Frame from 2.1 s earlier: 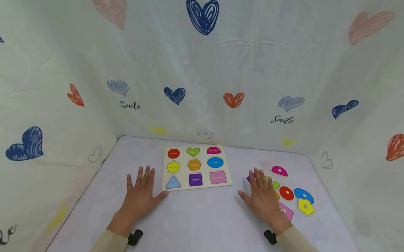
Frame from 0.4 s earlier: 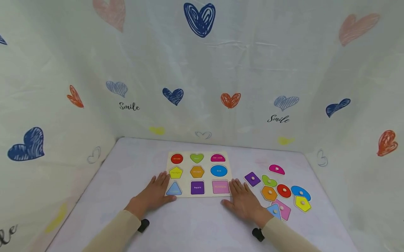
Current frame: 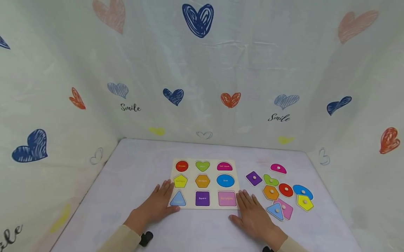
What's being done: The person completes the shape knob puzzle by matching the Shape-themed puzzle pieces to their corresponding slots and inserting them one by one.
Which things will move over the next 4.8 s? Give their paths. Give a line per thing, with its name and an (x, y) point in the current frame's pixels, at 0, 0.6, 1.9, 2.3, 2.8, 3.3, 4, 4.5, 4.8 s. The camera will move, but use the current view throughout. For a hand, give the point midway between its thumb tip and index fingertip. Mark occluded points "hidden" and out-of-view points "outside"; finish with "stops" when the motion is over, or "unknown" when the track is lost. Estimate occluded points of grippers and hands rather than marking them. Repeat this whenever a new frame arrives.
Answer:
wooden shape puzzle board: (203, 182) (208, 194) stops
left hand: (173, 198) (176, 211) unknown
right hand: (231, 209) (238, 227) (244, 221) (244, 218) (244, 221) (248, 214) (288, 190) (282, 193) (279, 192)

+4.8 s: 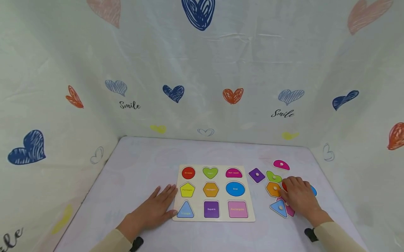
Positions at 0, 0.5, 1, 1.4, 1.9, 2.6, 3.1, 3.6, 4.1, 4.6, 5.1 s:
red circle puzzle piece: (288, 185) (288, 185) (289, 186) (289, 184) (280, 175) (242, 168) (221, 167) (207, 166) (195, 168) (189, 171) (188, 172)
right hand: (282, 189) (287, 189) (292, 190) (292, 187) (284, 178) (243, 170) (221, 167) (207, 167) (195, 168) (187, 170) (186, 171)

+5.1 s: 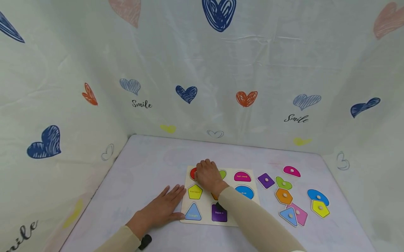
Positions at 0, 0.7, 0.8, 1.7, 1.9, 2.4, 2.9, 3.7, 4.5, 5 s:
right hand: (195, 173) (194, 172) (194, 172) (195, 173) (196, 172) (209, 173) (237, 173) (286, 180) (286, 185) (286, 185)

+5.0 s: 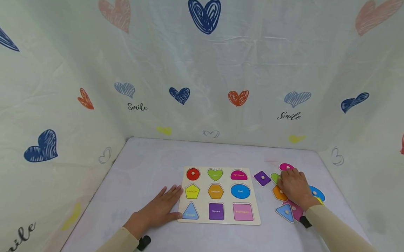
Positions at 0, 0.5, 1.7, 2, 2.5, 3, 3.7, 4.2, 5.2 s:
green heart puzzle piece: (278, 179) (275, 173) (240, 169) (233, 169) (219, 172) (215, 173) stops
right hand: (281, 182) (279, 175) (242, 171) (233, 170) (221, 171) (217, 173) stops

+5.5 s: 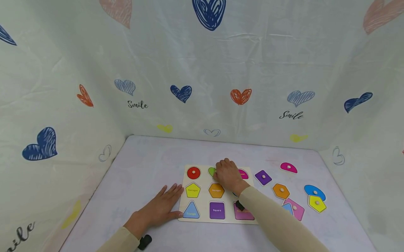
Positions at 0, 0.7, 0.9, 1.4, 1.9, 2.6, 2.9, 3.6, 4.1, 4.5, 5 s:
right hand: (216, 173) (216, 173) (218, 172) (220, 168) (226, 165) (259, 161) (281, 159) (291, 166) (292, 168) (292, 169) (290, 166)

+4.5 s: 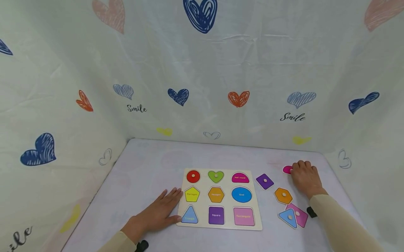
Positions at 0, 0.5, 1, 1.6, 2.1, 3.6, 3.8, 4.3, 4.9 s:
magenta semicircle puzzle piece: (291, 170) (288, 167) (280, 166) (268, 166) (260, 168) (241, 176) stops
right hand: (295, 173) (293, 169) (284, 169) (271, 169) (263, 172) (241, 177) stops

